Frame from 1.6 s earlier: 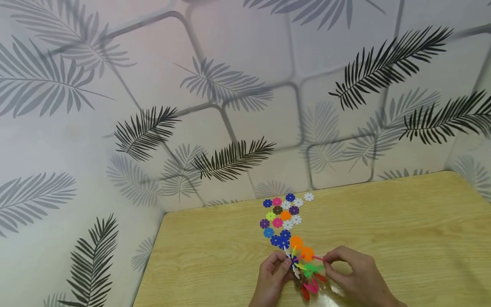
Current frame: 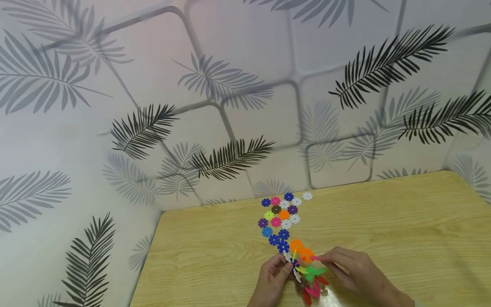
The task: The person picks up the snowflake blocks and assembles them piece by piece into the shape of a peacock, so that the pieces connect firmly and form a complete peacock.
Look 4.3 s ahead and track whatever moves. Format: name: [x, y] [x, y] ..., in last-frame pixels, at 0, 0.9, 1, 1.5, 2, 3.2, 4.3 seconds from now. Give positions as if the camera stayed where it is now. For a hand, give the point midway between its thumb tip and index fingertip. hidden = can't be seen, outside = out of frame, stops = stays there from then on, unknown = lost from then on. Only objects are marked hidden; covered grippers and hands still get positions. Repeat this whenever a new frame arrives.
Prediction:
white snowflake block: [295, 218] [295, 218] [295, 218] [295, 218] [295, 218] [295, 218] [303, 228]
right hand: [317, 254] [321, 256] [323, 256] [319, 254] [316, 251] [321, 244] [296, 225]

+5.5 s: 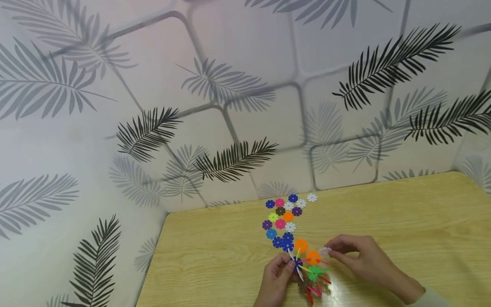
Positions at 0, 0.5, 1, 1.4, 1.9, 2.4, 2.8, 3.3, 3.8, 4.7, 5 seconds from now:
white snowflake block: [325, 252] [324, 257] [318, 255] [317, 250] [318, 249] [317, 250] [319, 253] [323, 258] [327, 265] stops
white snowflake block: [290, 227] [290, 227] [290, 227] [290, 227] [290, 227] [301, 236] [309, 244] [322, 252] [324, 256] [322, 260] [320, 258]
right hand: [321, 244] [322, 250] [318, 247] [314, 242] [297, 225] [296, 232] [303, 239] [319, 241] [322, 246] [321, 249] [319, 250]

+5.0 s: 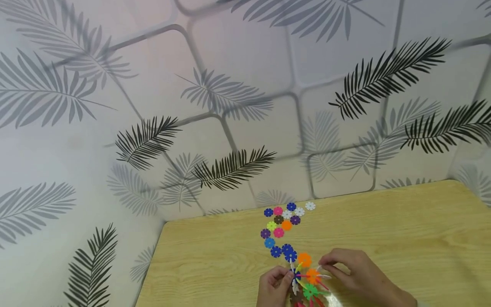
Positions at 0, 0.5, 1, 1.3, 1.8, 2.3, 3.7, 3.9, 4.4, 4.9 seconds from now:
dark blue snowflake block: [287, 249] [287, 249] [287, 249] [287, 249] [287, 249] hidden [317, 259] stops
right hand: [318, 258] [314, 261] [319, 258] [315, 240] [291, 242] [299, 248] [315, 251] [316, 254] stops

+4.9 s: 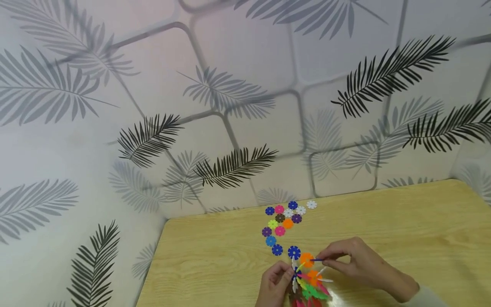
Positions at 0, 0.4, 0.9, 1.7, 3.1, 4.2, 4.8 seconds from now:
multicolored snowflake block peacock assembly: [305, 280] [303, 278] [278, 272] [274, 277] [291, 281] stops
dark blue snowflake block: [316, 260] [315, 259] [292, 256] hidden [308, 269] stops
dark blue snowflake block: [277, 250] [277, 250] [277, 250] [292, 265] [308, 260] [305, 259] [309, 260]
left hand: [292, 262] [288, 260] [268, 254] [264, 256] [280, 260] stops
right hand: [315, 254] [319, 247] [294, 237] [291, 253] [307, 251] [303, 249] [285, 225]

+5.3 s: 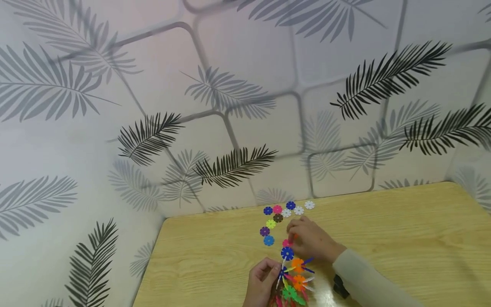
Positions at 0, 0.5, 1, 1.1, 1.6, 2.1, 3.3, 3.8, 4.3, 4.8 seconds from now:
dark blue snowflake block: [308, 270] [310, 274] [311, 281] [311, 280] [308, 281] hidden [308, 278] [310, 272] [312, 276] [313, 278]
dark blue snowflake block: [308, 261] [310, 265] [312, 271] [311, 271] [310, 273] [309, 274] [309, 269] [310, 265] [312, 267] [313, 270]
pink snowflake block: [287, 243] [292, 245] [308, 261] [308, 262] [304, 265] [305, 266] [302, 262] [304, 259] [307, 260] [308, 261]
orange snowflake block: [288, 228] [288, 228] [288, 228] [288, 228] [288, 228] [288, 228] [288, 228] [292, 233] [294, 239] [297, 247]
right hand: [288, 239] [290, 239] [305, 252] [305, 252] [302, 255] [302, 257] [298, 251] [294, 229] [294, 236] [293, 245]

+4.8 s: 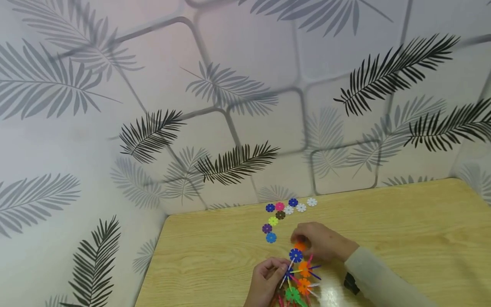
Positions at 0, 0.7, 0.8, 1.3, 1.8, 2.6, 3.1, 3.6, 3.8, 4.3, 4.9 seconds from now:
dark blue snowflake block: [315, 275] [316, 276] [316, 276] [316, 280] [314, 286] [316, 280] stops
dark blue snowflake block: [315, 267] [316, 268] [316, 267] [317, 272] [316, 277] [316, 272] stops
pink snowflake block: [311, 258] [310, 260] [311, 261] [312, 263] [310, 268] [311, 263] [310, 263] hidden hidden hidden hidden
purple snowflake block: [298, 229] [298, 229] [298, 229] [298, 229] [298, 229] [302, 237] [309, 248] [309, 253] [307, 251] stops
right hand: [295, 242] [300, 239] [301, 238] [303, 240] [300, 244] [300, 234] [311, 242] [310, 248] stops

